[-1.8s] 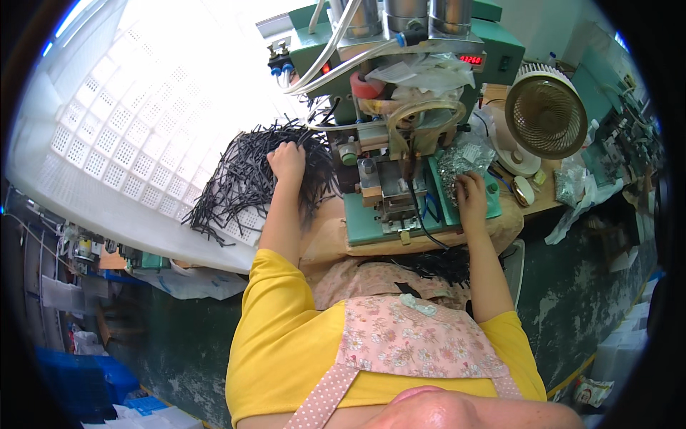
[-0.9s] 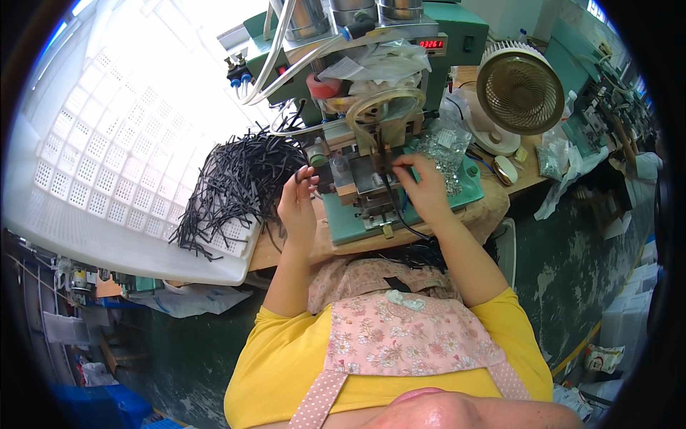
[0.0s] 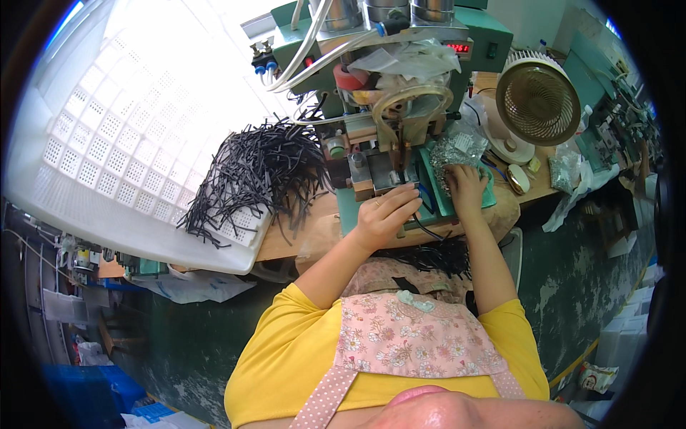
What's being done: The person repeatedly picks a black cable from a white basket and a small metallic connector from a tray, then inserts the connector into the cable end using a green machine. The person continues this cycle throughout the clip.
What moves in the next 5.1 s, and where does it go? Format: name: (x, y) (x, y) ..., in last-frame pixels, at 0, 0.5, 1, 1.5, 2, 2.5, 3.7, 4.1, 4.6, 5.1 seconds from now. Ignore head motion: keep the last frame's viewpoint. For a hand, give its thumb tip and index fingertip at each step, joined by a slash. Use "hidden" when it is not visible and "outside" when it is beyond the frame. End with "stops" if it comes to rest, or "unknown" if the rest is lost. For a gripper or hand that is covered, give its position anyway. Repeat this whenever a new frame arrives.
black cable: (420, 225) (411, 212) (411, 212) (411, 212) hidden hidden hidden hidden hidden hidden
black cable: hidden hidden (304, 170) (342, 188) (338, 144) (423, 220) (413, 212) stops
black cable: hidden hidden hidden hidden hidden hidden hidden hidden (315, 178) (317, 137)
left hand: (412, 210)/(416, 200) (296, 162)/(291, 160) (299, 171)/(295, 158) (338, 179)/(340, 163) (337, 150)/(345, 142) (410, 212)/(416, 202) (346, 183)/(345, 171) (285, 155)/(287, 149) (314, 175)/(316, 160) (331, 145)/(336, 134)
right hand: (450, 176)/(450, 169) (451, 173)/(451, 170) (450, 174)/(451, 170) (420, 167)/(423, 161) (407, 171)/(411, 163) (419, 167)/(432, 158) (452, 174)/(452, 167) (453, 177)/(451, 170) (448, 177)/(449, 172) (413, 165)/(419, 156)

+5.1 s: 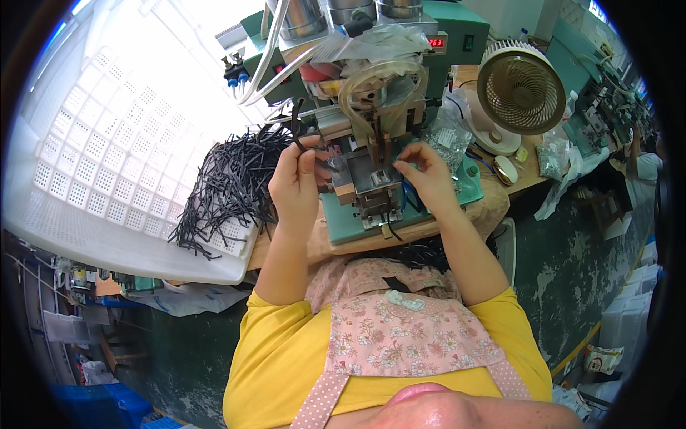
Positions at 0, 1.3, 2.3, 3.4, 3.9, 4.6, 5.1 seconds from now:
black cable: (298, 143) (406, 226) (396, 211) hidden hidden hidden hidden
black cable: hidden hidden (263, 167) (406, 227) (412, 228) (396, 212) (396, 212)
left hand: (308, 152)/(314, 140) (391, 213)/(397, 200) (261, 170)/(254, 157) (399, 208)/(402, 200) (398, 217)/(405, 204) (271, 169)/(267, 168) (275, 177)/(268, 165)
right hand: (395, 165)/(400, 155) (451, 178)/(450, 171) (437, 170)/(437, 165) (461, 159)/(464, 153) (463, 180)/(462, 173) (449, 167)/(450, 162) (407, 165)/(407, 158)

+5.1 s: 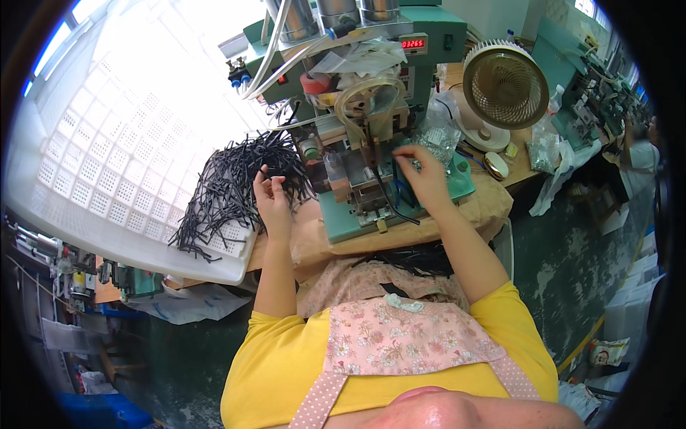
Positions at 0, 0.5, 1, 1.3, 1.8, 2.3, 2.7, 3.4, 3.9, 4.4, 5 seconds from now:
black cable: (268, 177) (393, 211) (398, 212) (386, 203) (386, 203) (386, 203) (386, 203) hidden hidden hidden hidden
black cable: hidden hidden hidden hidden hidden (274, 177) (296, 167) (392, 213) (399, 219) (393, 208) (393, 208)
left hand: (274, 177)/(267, 167) (382, 205)/(390, 191) (389, 200)/(395, 190) (350, 203)/(352, 194) (287, 167)/(282, 166) (272, 179)/(271, 167) (303, 164)/(311, 154) (385, 202)/(388, 188) (389, 202)/(394, 191) (298, 178)/(298, 179) (275, 179)/(276, 176)
right hand: (399, 162)/(399, 155) (378, 165)/(386, 157) (453, 178)/(452, 173) (452, 174)/(451, 167) (433, 168)/(433, 163) (417, 165)/(418, 161) (388, 159)/(389, 152) (386, 163)/(392, 155) (449, 186)/(449, 180) (439, 175)/(440, 170) (427, 172)/(430, 169)

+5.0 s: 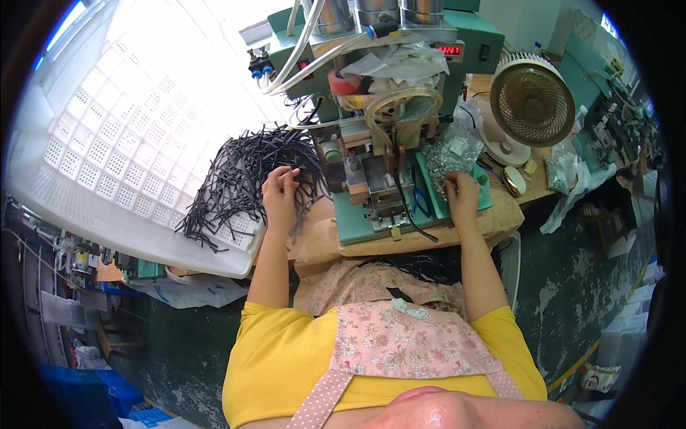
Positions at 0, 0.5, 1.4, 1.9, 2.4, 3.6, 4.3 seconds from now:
black cable: (289, 176) (303, 182) (415, 228) (409, 215) (409, 215) hidden hidden
black cable: hidden hidden hidden hidden hidden (324, 152) (415, 225)
left hand: (290, 175)/(290, 172) (315, 180)/(320, 169) (407, 210)/(411, 199) (306, 202)/(300, 202) (296, 211)/(290, 209) (323, 150)/(333, 144) (403, 211)/(413, 199)
right hand: (445, 181)/(448, 178) (403, 174)/(407, 165) (465, 196)/(465, 190) (447, 177)/(447, 170) (446, 178)/(445, 173) (395, 173)/(403, 167) (428, 161)/(435, 151)

